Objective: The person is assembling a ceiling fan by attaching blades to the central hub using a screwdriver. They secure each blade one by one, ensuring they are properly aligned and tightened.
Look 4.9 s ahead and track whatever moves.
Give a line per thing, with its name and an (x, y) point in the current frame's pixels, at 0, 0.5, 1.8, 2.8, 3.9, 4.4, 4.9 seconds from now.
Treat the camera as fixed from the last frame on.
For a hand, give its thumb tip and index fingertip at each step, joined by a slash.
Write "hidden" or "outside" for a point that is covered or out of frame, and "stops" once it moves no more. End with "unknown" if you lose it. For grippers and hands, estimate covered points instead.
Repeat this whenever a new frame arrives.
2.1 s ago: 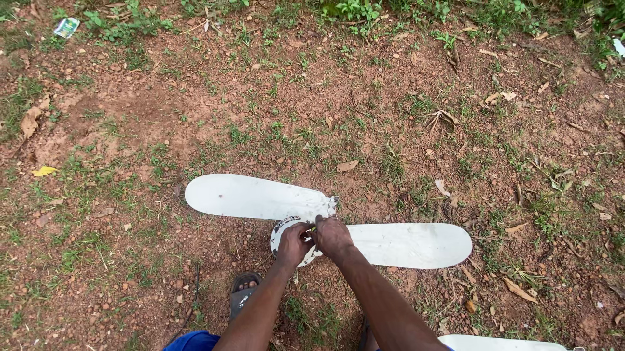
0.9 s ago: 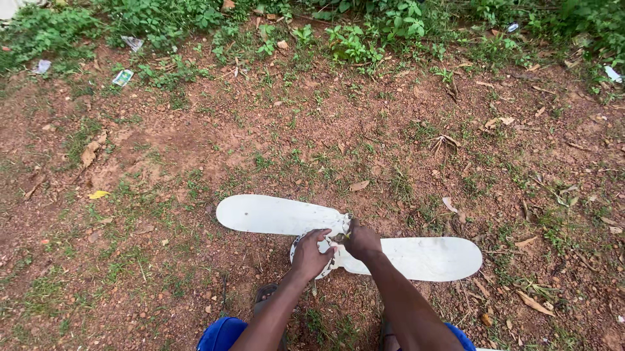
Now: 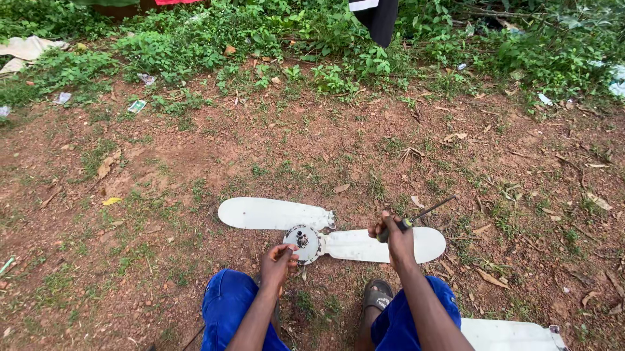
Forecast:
screwdriver with black and yellow handle: (408, 222) (402, 224) (481, 341) outside (476, 269) (430, 223) (355, 226)
white fan blade: (508, 335) (508, 335) (508, 335) (476, 307) (481, 204) (413, 146) (317, 160)
left hand: (290, 247)/(293, 246) (284, 247)/(286, 248) (406, 227)/(403, 226) (424, 308)/(416, 301) (420, 246)/(413, 239) (365, 224)/(357, 217) (293, 239)/(289, 223)
right hand: (384, 214)/(383, 222) (381, 218)/(382, 228) (465, 328)/(459, 336) (459, 341)/(462, 344) (456, 264)/(463, 261) (409, 226)/(414, 215) (333, 234)/(337, 222)

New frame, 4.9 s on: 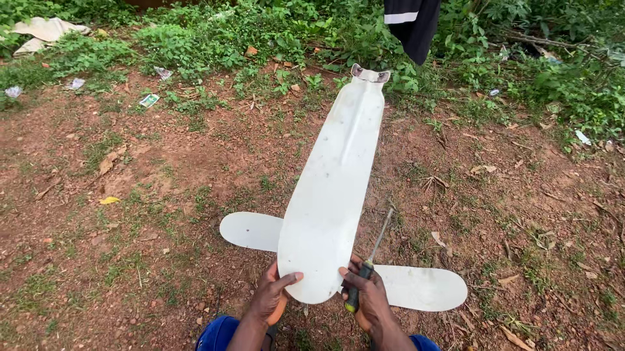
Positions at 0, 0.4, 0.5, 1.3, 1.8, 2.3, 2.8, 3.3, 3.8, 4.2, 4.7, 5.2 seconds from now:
screwdriver with black and yellow handle: (368, 266) (362, 268) (362, 268) (361, 265) (361, 266) (361, 266) (363, 281) (353, 299) (371, 264) (366, 254) (368, 262) (364, 269)
white fan blade: (334, 187) (325, 197) (325, 196) (324, 191) (325, 190) (327, 190) (320, 213) (306, 234) (298, 230) (314, 239) (322, 247) (318, 257)
left hand: (299, 274)/(296, 253) (301, 266)/(301, 258) (301, 266)/(301, 258) (301, 267)/(300, 258) (301, 269)/(301, 259) (302, 268)/(301, 259) (284, 248)/(284, 239) (285, 245)/(287, 248) (274, 244)/(275, 267) (289, 253)/(286, 276) (297, 262)/(298, 281) (297, 253)/(299, 264)
right hand: (343, 273)/(348, 259) (339, 272)/(343, 260) (340, 272)/(344, 260) (340, 270)/(343, 259) (341, 271)/(345, 259) (341, 271)/(344, 258) (342, 292)/(346, 278) (333, 311)/(338, 299) (353, 263)/(355, 250) (346, 255)/(348, 244) (347, 263)/(352, 252) (344, 275)/(349, 263)

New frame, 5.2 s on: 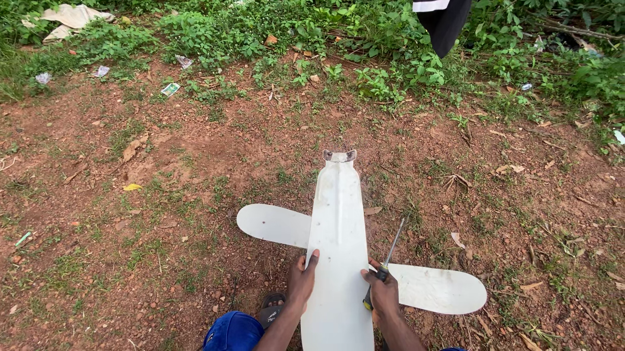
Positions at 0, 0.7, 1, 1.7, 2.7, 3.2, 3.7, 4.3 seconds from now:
screwdriver with black and yellow handle: (384, 269) (379, 275) (377, 278) (379, 280) (373, 327) (369, 342) (357, 350) outside
white fan blade: (338, 257) (333, 261) (332, 260) (338, 284) (342, 314) (340, 323) (330, 327) (334, 332)
round fan motor hub with attached white blade: (405, 286) (405, 286) (405, 286) (405, 286) (405, 286) (389, 244) (372, 257) (390, 258)
left hand: (316, 252)/(318, 263) (314, 251)/(314, 260) (311, 251)/(313, 261) (317, 276)/(312, 289) (325, 308)/(313, 328) (325, 264)/(323, 263) (314, 268)/(309, 265) (345, 262)/(345, 259)
right hand: (363, 275)/(368, 262) (360, 280)/(363, 267) (358, 283)/(363, 271) (362, 285)/(366, 274) (356, 326)/(360, 325) (354, 338)/(353, 341) (359, 343)/(358, 347) (348, 344)/(348, 349)

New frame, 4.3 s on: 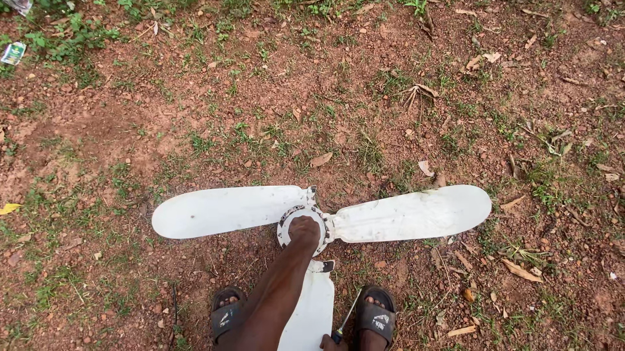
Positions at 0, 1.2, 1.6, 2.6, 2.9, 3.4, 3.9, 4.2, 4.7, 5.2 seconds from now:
screwdriver with black and yellow handle: (339, 332) (349, 298) (323, 333) (299, 334) (298, 330) (298, 329) (297, 334) (298, 331) (299, 329) (319, 283)
white fan blade: (312, 314) (307, 305) (286, 328) (259, 330) (256, 330) (258, 328) (257, 330) (256, 328) (257, 327) (259, 318)
left hand: (310, 235)/(310, 229) (260, 277)/(258, 273) (257, 307)/(246, 304) (277, 313)/(248, 295) (277, 310)/(246, 293) (270, 311)/(245, 295) (266, 314)/(243, 302) (266, 312)/(244, 300) (268, 312)/(246, 302) (282, 291)/(253, 283)
right hand: (330, 324)/(330, 327) (331, 303)/(337, 304) (305, 333)/(313, 334) (284, 329)/(286, 333) (283, 325)/(284, 328) (285, 328)/(285, 329) (283, 331)/(288, 331) (284, 328)/(284, 326) (286, 327)/(290, 324) (306, 279)/(307, 284)

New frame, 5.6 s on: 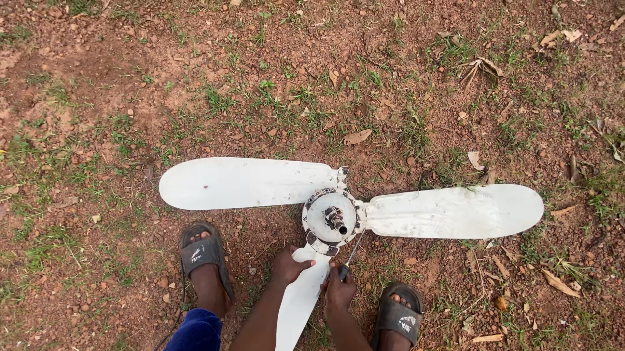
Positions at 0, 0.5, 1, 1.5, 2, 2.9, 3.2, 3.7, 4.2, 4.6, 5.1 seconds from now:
screwdriver with black and yellow handle: (345, 269) (337, 281) (341, 297) (346, 291) (351, 285) (345, 287) (345, 286) (349, 286) stops
white fan blade: (297, 302) (286, 302) (289, 301) (287, 301) (283, 299) (284, 305) stops
left hand: (314, 264)/(299, 253) (311, 257)/(294, 243) (315, 257)/(299, 247) (317, 254)/(299, 242) stops
right hand: (332, 264)/(332, 268) (335, 287)/(329, 282) (339, 304)/(339, 299) (343, 299)/(351, 286) (351, 303)/(359, 284) (344, 299)/(353, 282) (344, 298)/(352, 282) (349, 299)/(356, 283) (348, 301)/(356, 283) (348, 306)/(351, 282) (348, 307)/(351, 283)

